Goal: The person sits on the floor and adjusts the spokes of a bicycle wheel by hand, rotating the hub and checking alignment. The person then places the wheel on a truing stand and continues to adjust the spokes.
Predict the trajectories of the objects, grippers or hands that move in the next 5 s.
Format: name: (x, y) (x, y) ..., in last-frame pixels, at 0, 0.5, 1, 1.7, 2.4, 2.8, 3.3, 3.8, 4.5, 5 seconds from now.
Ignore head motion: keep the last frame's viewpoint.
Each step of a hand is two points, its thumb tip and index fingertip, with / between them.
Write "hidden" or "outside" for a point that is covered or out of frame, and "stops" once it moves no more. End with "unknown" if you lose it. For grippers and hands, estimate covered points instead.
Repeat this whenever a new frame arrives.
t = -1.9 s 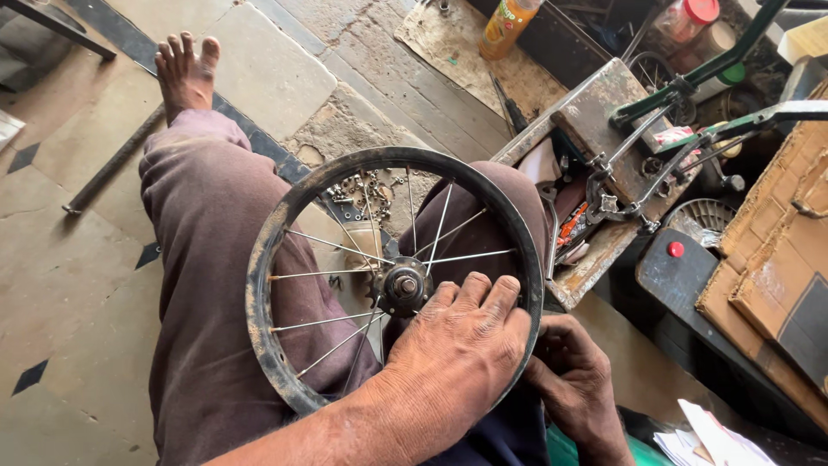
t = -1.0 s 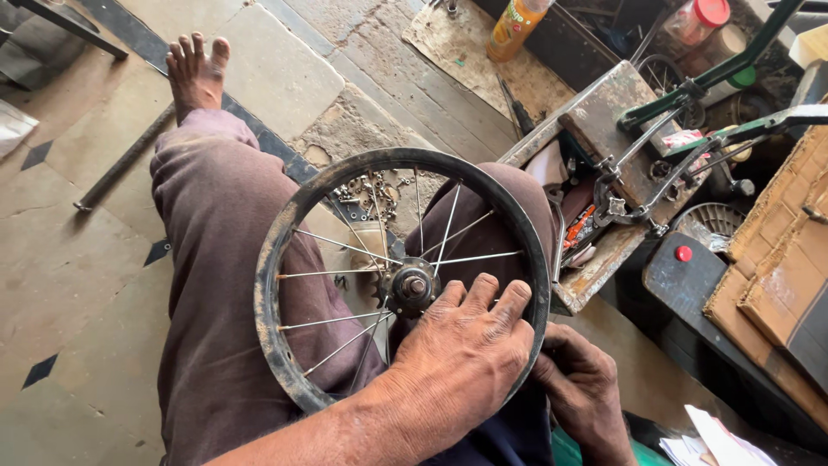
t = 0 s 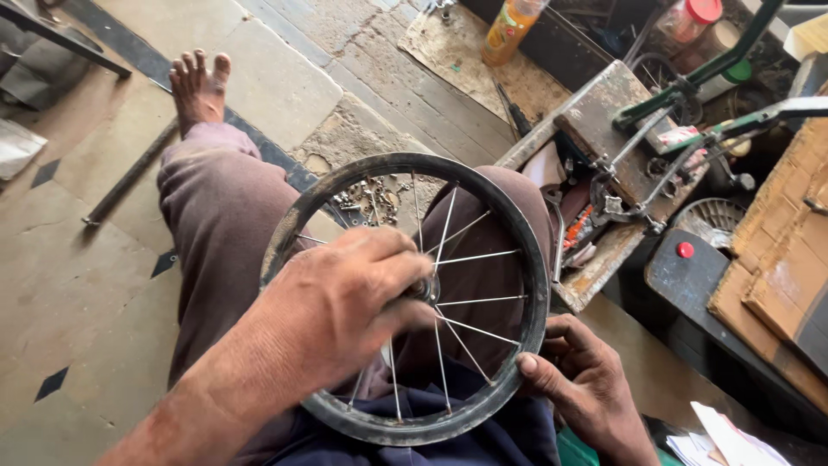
small black spoked bicycle wheel: (411, 295) (387, 307) (390, 294) stops
left hand: (455, 306)/(453, 261) (418, 303)/(394, 284) (500, 331)/(501, 304) (497, 333)/(490, 315) (498, 327)/(500, 310) (480, 380)/(476, 363) (483, 381)/(481, 357) (486, 377)/(484, 359) (414, 306)/(409, 273) (502, 314)/(500, 307)
right hand: (529, 360)/(525, 339) (529, 333)/(523, 311) (524, 329)/(520, 315) (521, 331)/(516, 317) (525, 332)/(521, 316) (508, 385)/(502, 365) (505, 386)/(502, 364) (505, 384)/(504, 361) (537, 315)/(533, 294) (529, 314)/(525, 299)

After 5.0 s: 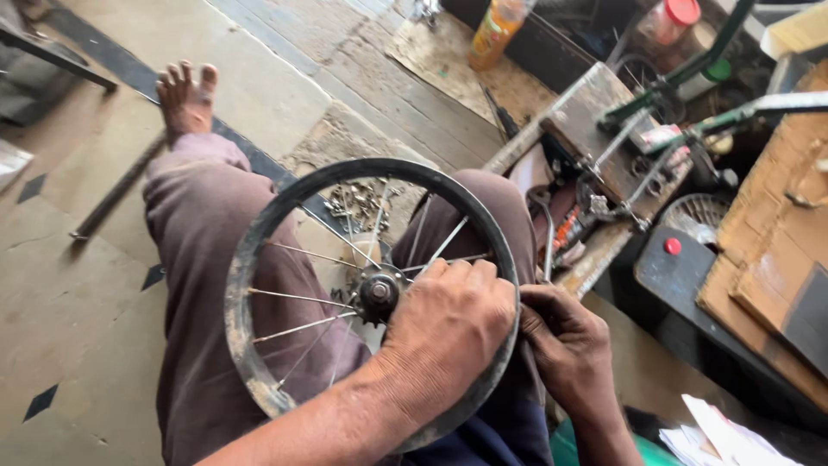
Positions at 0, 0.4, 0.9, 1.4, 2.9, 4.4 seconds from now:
left hand: (490, 316)/(487, 310) (486, 310)/(496, 291) (489, 356)/(486, 332) (445, 407)/(443, 390) (390, 303)/(378, 273) (489, 372)/(473, 351)
right hand: (519, 316)/(514, 300) (500, 358)/(497, 344) (500, 358)/(499, 340) (490, 423)/(477, 379) (517, 312)/(512, 292) (513, 326)/(509, 306)

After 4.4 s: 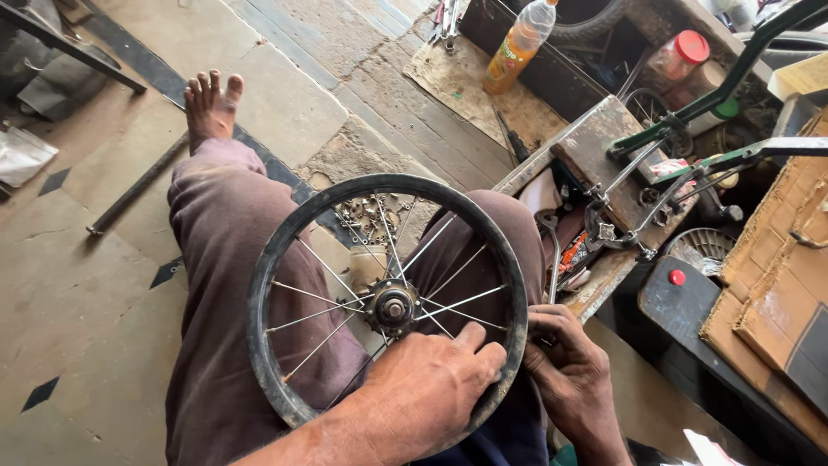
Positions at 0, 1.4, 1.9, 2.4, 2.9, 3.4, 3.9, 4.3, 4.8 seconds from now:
small black spoked bicycle wheel: (392, 309) (390, 311) (392, 308) (390, 309) (394, 310) (389, 315) (393, 289) stops
left hand: (495, 389)/(480, 368) (487, 390)/(479, 374) (478, 382)/(485, 362) (444, 425)/(445, 413) (389, 437)/(417, 419) (430, 440)/(435, 417) (473, 381)/(478, 343) (480, 365)/(478, 348) (476, 369)/(479, 348)
right hand: (519, 345)/(516, 325) (501, 393)/(504, 376) (520, 364)/(525, 339) (528, 335)/(516, 324) (531, 346)/(524, 321) (517, 330)/(519, 286) (530, 330)/(525, 314) (504, 361)/(505, 342) (499, 359)/(503, 345)

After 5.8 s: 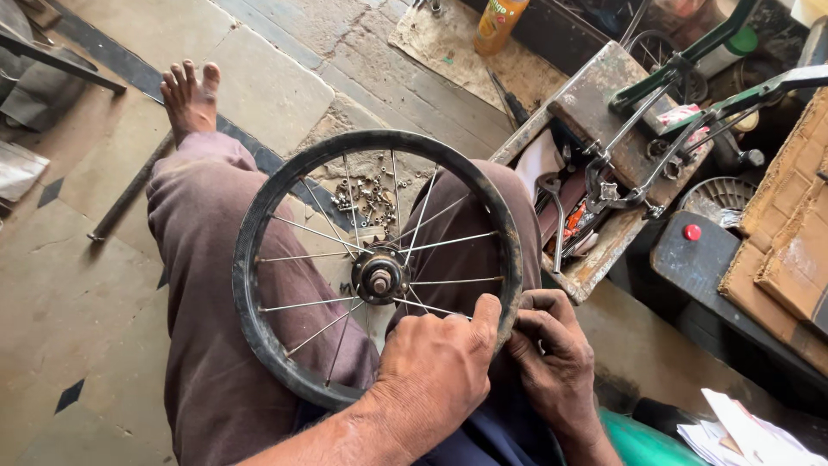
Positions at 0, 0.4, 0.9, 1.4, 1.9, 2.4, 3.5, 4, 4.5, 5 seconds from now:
small black spoked bicycle wheel: (379, 276) (380, 274) (376, 275) (384, 273) (381, 277) (386, 276) (391, 275) (417, 249) outside outside
left hand: (476, 339)/(474, 325) (471, 346)/(473, 326) (431, 378)/(448, 349) (453, 368)/(453, 361) (402, 397)/(417, 378) (389, 375)/(417, 355) (329, 387)/(361, 364) (319, 362)/(336, 331) (437, 142)/(443, 120) (241, 168)/(251, 163)
right hand: (502, 332)/(504, 317) (501, 330)/(502, 314) (501, 339)/(500, 321) (482, 378)/(483, 358) (477, 377)/(477, 345) (482, 374)/(482, 342) (517, 338)/(524, 299) (443, 255)/(441, 203) outside outside

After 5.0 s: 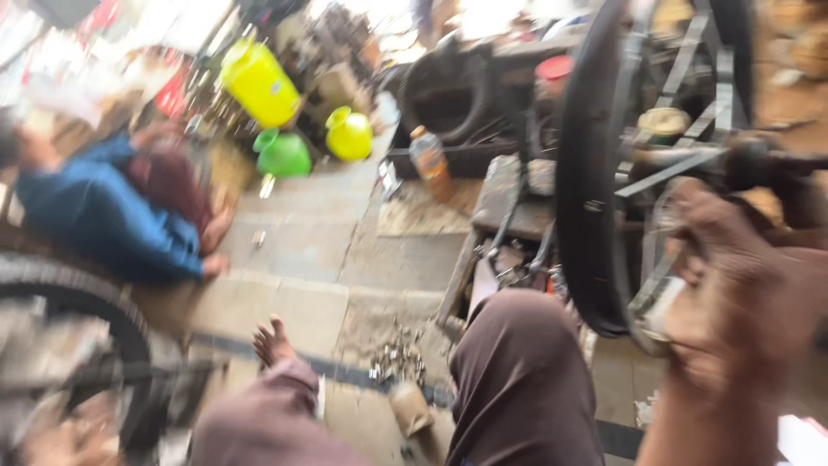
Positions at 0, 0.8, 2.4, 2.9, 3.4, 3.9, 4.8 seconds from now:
small black spoked bicycle wheel: (660, 155) outside (714, 173) (622, 163) (593, 187) (594, 57) (596, 63)
domed metal truing stand screw knob: hidden hidden (449, 55) (449, 55) (449, 55) (449, 55) (464, 67)
left hand: (273, 389)/(285, 381) (364, 363)/(367, 363) (447, 283)/(449, 282) unknown
right hand: (690, 206)/(725, 186) outside (788, 143)/(796, 132) (605, 125)/(600, 120) (579, 131)/(568, 131) (577, 44)/(566, 51) (583, 51)/(566, 59)

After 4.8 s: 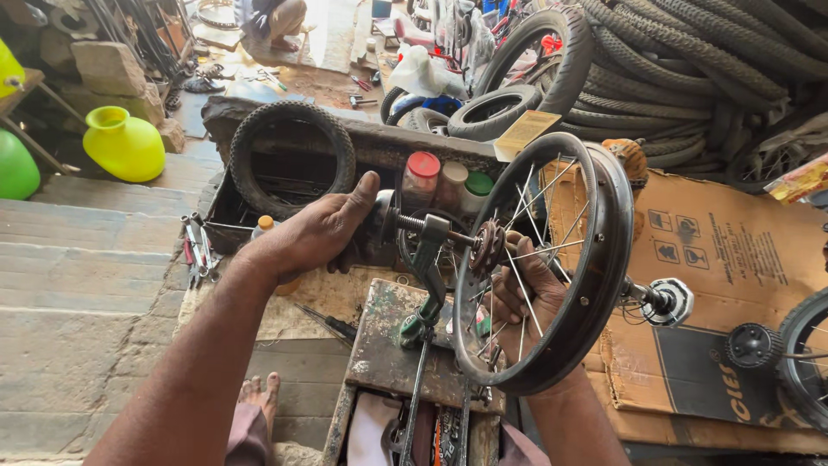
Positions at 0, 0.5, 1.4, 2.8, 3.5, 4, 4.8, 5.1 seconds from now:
small black spoked bicycle wheel: (543, 261) (538, 258) (556, 254) (527, 263) (528, 262) (536, 259) (523, 261) (524, 260)
left hand: (368, 185)/(377, 232) (375, 176)/(389, 191) (375, 199)/(401, 175) (394, 206)/(402, 173) (519, 278)/(505, 219) (520, 268)/(508, 220) (511, 273)/(500, 220) (513, 271)/(502, 218)
right hand: (531, 243)/(506, 239) (527, 239)/(507, 233) (534, 245)/(519, 232) (516, 245)/(505, 228) (516, 243)/(501, 230) (640, 312)/(647, 274) (676, 305)/(651, 274) (653, 329)/(653, 276)

